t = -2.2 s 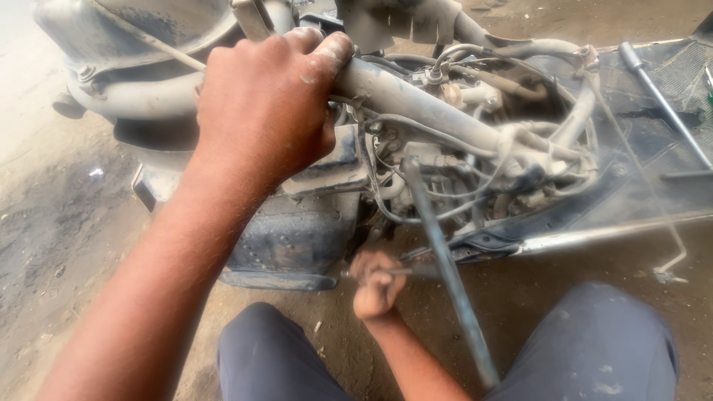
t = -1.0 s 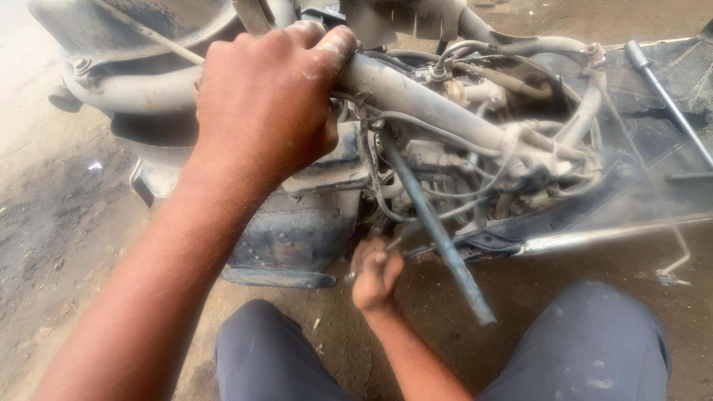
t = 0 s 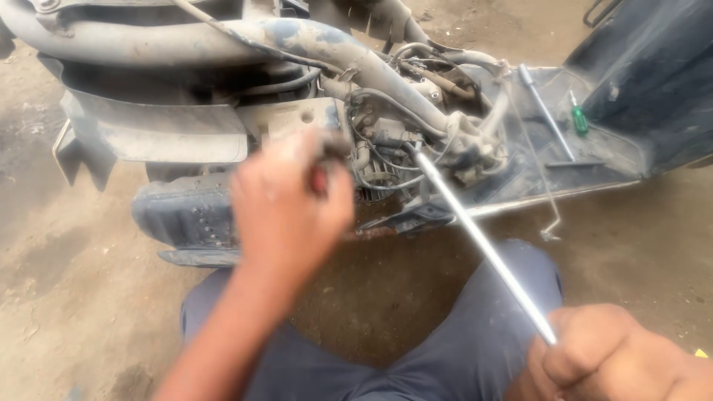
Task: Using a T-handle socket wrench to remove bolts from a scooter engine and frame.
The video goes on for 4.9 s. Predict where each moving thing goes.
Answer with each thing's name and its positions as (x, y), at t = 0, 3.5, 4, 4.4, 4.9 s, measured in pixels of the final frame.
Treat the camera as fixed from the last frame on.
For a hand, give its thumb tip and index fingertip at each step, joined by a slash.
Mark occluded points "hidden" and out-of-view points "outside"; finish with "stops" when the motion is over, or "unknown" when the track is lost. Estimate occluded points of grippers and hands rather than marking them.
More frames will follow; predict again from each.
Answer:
dirty reddish rag: (324, 167) hidden hidden hidden (399, 306)

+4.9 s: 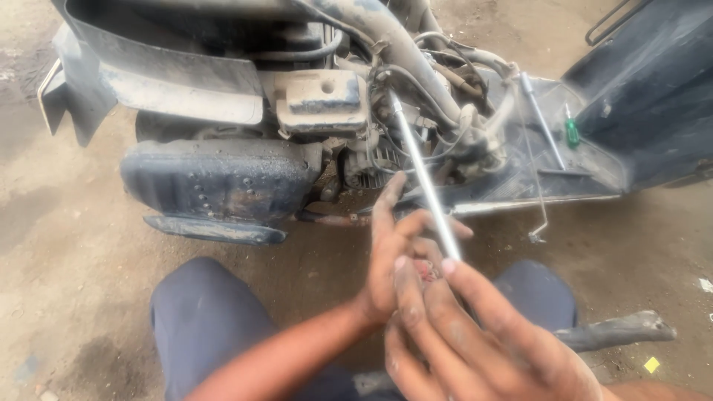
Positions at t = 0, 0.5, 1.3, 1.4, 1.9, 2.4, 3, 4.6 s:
T-handle socket wrench with chrome shaft and dark crossbar: (443, 228) (438, 218) (440, 224) (437, 226) (434, 229) (419, 233) (415, 238) (452, 233)
dirty reddish rag: (423, 271) (433, 243) (429, 241) (432, 241) (428, 234) (419, 223) (419, 219) (428, 219)
left hand: (436, 251)/(439, 198) (432, 151)/(429, 134) (424, 156)/(410, 130) (423, 157)/(408, 129) (420, 157)/(401, 136) (396, 141)/(392, 129) (408, 141)/(402, 129) (423, 139)/(416, 135)

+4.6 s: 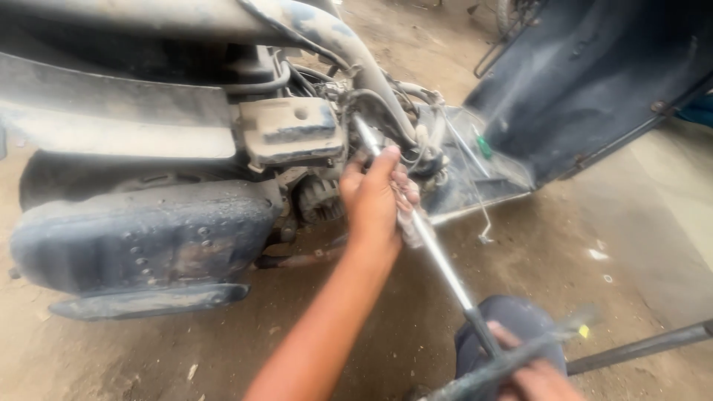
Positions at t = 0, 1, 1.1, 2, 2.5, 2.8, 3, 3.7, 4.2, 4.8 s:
T-handle socket wrench with chrome shaft and dark crossbar: (423, 232) (393, 260) (388, 260) (353, 284) (341, 283) (337, 279) stops
dirty reddish rag: (409, 217) (388, 232) (386, 241) (356, 288) (343, 287) stops
small metal bolt: hidden hidden hidden hidden hidden (409, 163) (385, 99) (360, 111) (360, 108) hidden
dusty grey looped cable: (371, 96) (371, 96) (371, 96) (372, 90) (378, 149) (354, 145) stops
left hand: (391, 147)/(381, 146) (378, 165)/(381, 169) (383, 175)/(381, 173) (349, 225)/(328, 208) (333, 230)/(314, 219) (328, 229)/(309, 218) (328, 230)/(311, 219) (326, 234)/(309, 223) stops
right hand: (526, 360)/(521, 336) (358, 114)/(359, 111) (364, 116)/(364, 108) (367, 156)/(365, 108) (381, 190)/(357, 179) (420, 166)/(406, 152) (388, 107)/(386, 98) (364, 114)/(366, 111) stops

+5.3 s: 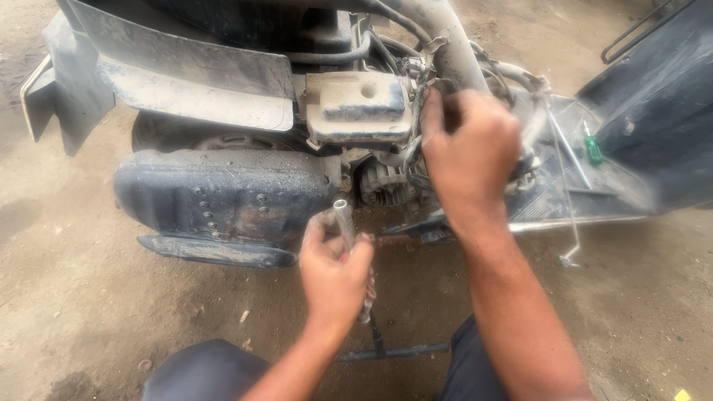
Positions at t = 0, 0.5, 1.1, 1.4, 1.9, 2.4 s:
right hand: (433, 92)/(441, 113) (432, 96)/(444, 112) (442, 88)/(446, 105) (436, 91)/(444, 105) (434, 100)/(446, 98) (428, 95)/(442, 110)

